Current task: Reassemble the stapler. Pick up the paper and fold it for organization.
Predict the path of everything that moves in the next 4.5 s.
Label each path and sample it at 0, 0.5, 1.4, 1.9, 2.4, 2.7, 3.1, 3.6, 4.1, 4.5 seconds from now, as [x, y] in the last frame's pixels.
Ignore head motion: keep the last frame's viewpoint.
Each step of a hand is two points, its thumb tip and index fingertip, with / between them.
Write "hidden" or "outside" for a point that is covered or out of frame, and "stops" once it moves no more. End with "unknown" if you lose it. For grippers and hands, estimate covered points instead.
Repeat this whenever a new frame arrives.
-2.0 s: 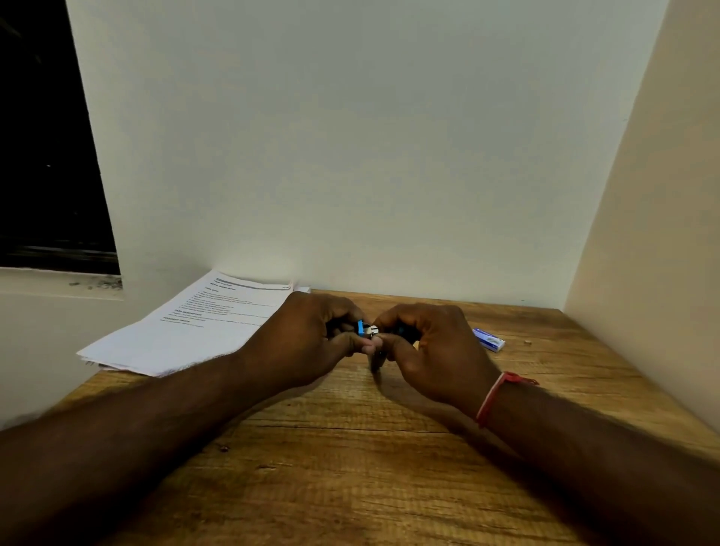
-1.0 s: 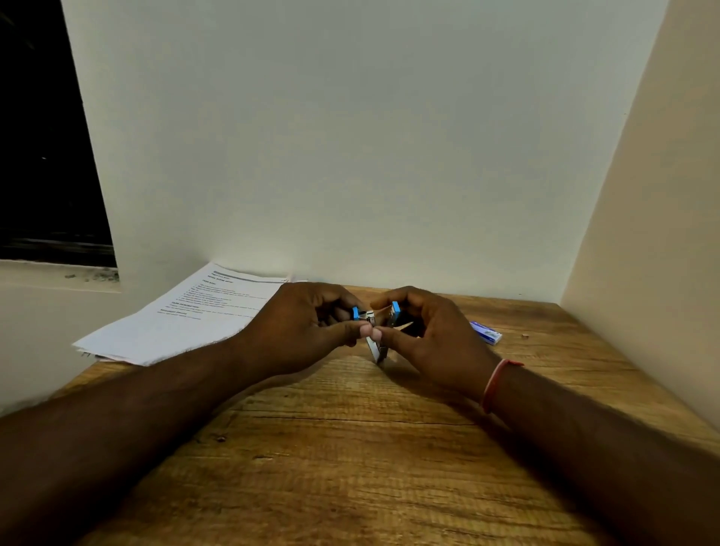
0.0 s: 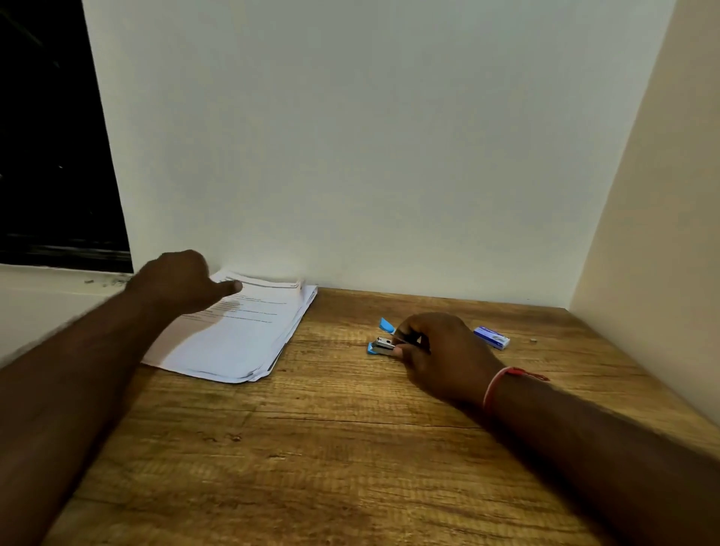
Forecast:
small blue and silver stapler: [393, 342] [393, 343] [396, 343] [415, 343] stops
printed white paper sheet: [228, 328] [223, 328] [216, 313] [334, 272] [366, 283] [372, 281] [374, 225] [332, 238] [343, 254] [356, 267]
left hand: [241, 283]/[194, 292] [236, 316]/[179, 307] [201, 281]/[183, 282] [279, 251]/[273, 252] [305, 263]/[299, 263] [303, 257]/[300, 255] [357, 289]/[356, 244] [326, 238]/[316, 224] [349, 255]/[315, 222] [356, 252]/[324, 228]
right hand: [395, 346]/[395, 342] [398, 345]/[397, 339] [395, 346]/[395, 331] [421, 283]/[425, 277] [434, 295]/[431, 286] [439, 288]/[437, 278] [418, 298]/[407, 283] [432, 272]/[409, 274] [418, 277]/[401, 276] [412, 284]/[403, 269]

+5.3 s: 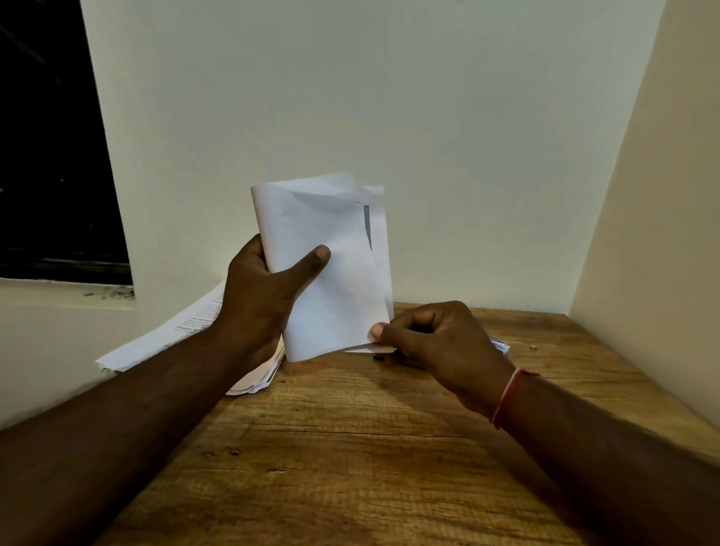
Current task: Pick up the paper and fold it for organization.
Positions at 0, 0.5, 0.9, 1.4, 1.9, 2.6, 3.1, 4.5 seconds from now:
printed white paper sheet: [327, 268] [326, 281] [335, 281] [338, 283] [340, 285] [347, 291] [366, 349] [389, 284]
left hand: [325, 250]/[302, 235] [323, 256]/[316, 245] [343, 260]/[311, 245] [352, 262]/[310, 243] [352, 266]/[314, 241] [347, 274]/[334, 257] [367, 319]/[377, 304] [339, 273]/[319, 258]
right hand: [379, 329]/[380, 339] [380, 348]/[395, 344] [396, 302]/[394, 270] [396, 299]/[379, 276] [392, 303]/[382, 300] [400, 299]/[391, 300] [445, 266]/[414, 245] [419, 290]/[415, 290]

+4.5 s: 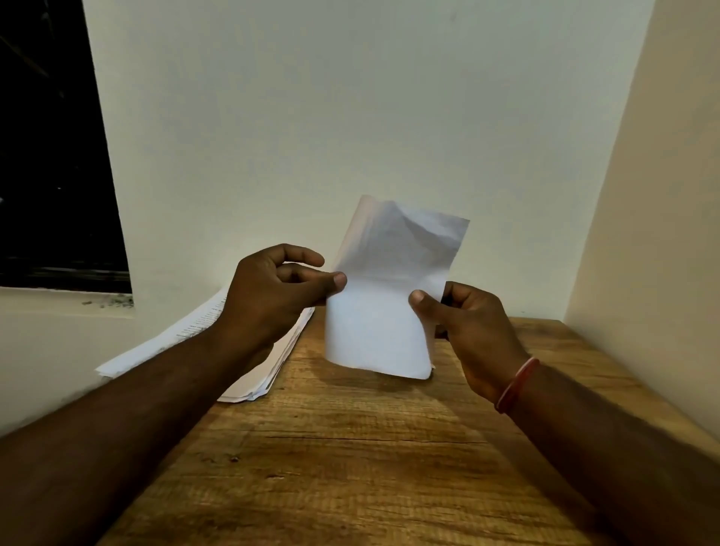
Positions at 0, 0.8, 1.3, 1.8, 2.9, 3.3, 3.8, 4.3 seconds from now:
printed white paper sheet: [388, 290] [379, 318] [380, 312] [373, 318] [377, 302] [382, 313] [352, 266] [342, 301]
left hand: [338, 280]/[319, 264] [373, 310]/[381, 299] [357, 304]/[359, 289] [341, 303]/[351, 294] [296, 265]/[297, 265] [366, 311]/[365, 291] [319, 254]/[322, 262] [321, 273]/[322, 279]
right hand: [418, 296]/[415, 296] [389, 317]/[388, 312] [415, 306]/[410, 309] [390, 323]/[397, 300] [432, 289]/[435, 286] [417, 292]/[416, 288] [408, 289]/[416, 277] [410, 303]/[404, 302]

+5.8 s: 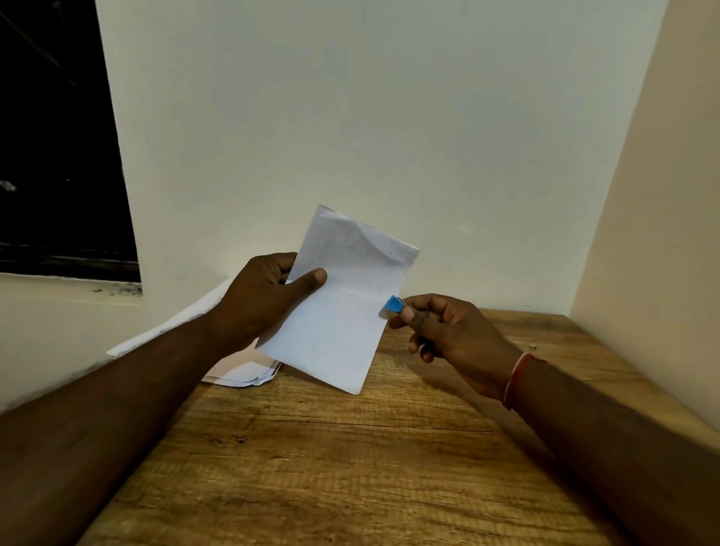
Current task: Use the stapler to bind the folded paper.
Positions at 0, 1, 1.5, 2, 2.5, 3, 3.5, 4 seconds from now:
small blue and silver stapler: [409, 323] [427, 294] [428, 289] [415, 331] [416, 354] stops
printed white paper sheet: [340, 299] [344, 312] [348, 313] [332, 285] [353, 301] [368, 321] [390, 295] [387, 297]
left hand: [321, 272]/[322, 270] [328, 282]/[329, 282] [331, 283]/[334, 282] [310, 262]/[312, 262] [331, 274]/[330, 273] [387, 285]/[369, 269] [367, 264]/[378, 265] [382, 278]/[391, 269]
right hand: [407, 311]/[399, 310] [429, 291]/[424, 288] [430, 287]/[427, 292] [407, 336]/[415, 336] [422, 283]/[414, 280] [407, 296]/[399, 267] [394, 293]/[397, 256] [408, 275]/[403, 263]

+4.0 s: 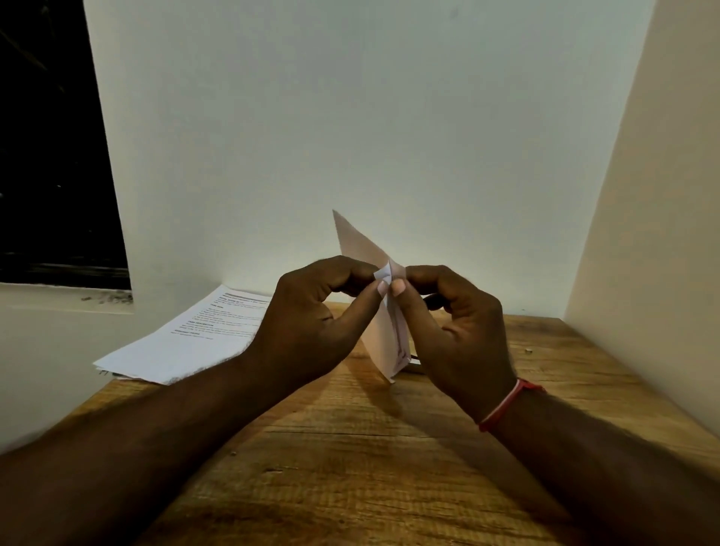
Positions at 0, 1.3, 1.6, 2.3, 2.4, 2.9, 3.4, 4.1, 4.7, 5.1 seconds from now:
small blue and silver stapler: [414, 362] [414, 362] [414, 362] [414, 362] [414, 362] [414, 362] [413, 362] [403, 326] [407, 322] [393, 339]
printed white paper sheet: [380, 304] [383, 310] [380, 307] [365, 296] [365, 296] [371, 335] [379, 310] [346, 288] [350, 287] [355, 286]
left hand: [376, 286]/[384, 277] [392, 303]/[379, 279] [369, 290]/[372, 286] [327, 229]/[333, 266] [336, 244]/[339, 264] [358, 291]/[366, 296] [342, 294]/[344, 295] [310, 275]/[307, 274] [311, 277]/[306, 275] [318, 279]/[308, 280]
right hand: [402, 283]/[396, 270] [396, 304]/[408, 266] [393, 302]/[429, 245] [413, 285]/[403, 284] [415, 286]/[404, 285] [422, 293]/[414, 287] [397, 347]/[398, 333] [402, 320]/[394, 320] [408, 316]/[396, 316] [392, 347]/[389, 343]

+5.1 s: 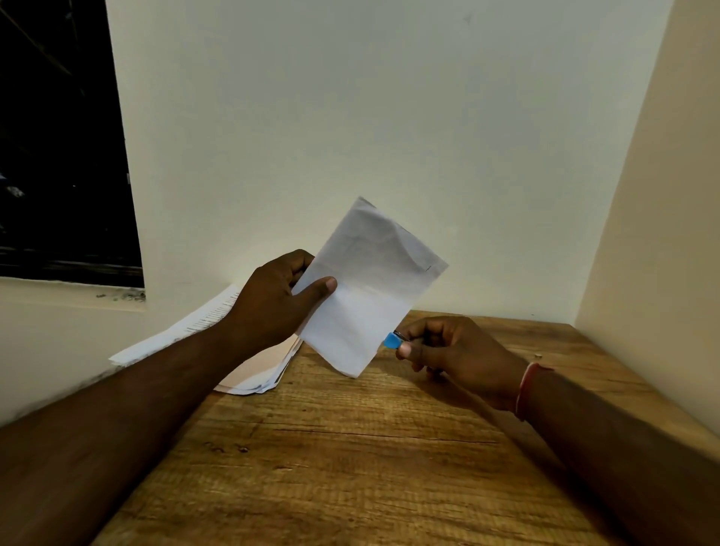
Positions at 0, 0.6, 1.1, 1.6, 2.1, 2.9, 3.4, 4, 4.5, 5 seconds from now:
small blue and silver stapler: [405, 341] [424, 311] [427, 303] [425, 306] [428, 304] [413, 320] [400, 367] [417, 369] stops
printed white paper sheet: [367, 287] [372, 295] [370, 291] [371, 289] [372, 287] [356, 269] [359, 279] [368, 317] [383, 314] [386, 310]
left hand: [330, 279]/[319, 281] [338, 287]/[329, 289] [338, 282]/[331, 281] [335, 280]/[331, 279] [335, 279]/[332, 278] [320, 264]/[316, 267] [326, 270]/[324, 269] [380, 295]/[364, 282] [381, 292]/[387, 292] [380, 285]/[386, 286]
right hand: [403, 350]/[400, 345] [423, 312]/[421, 322] [429, 306]/[425, 303] [424, 311]/[422, 309] [426, 308]/[425, 306] [414, 322]/[414, 320] [401, 360]/[400, 342] [409, 308]/[404, 282] [391, 313]/[392, 280] [400, 302]/[394, 275]

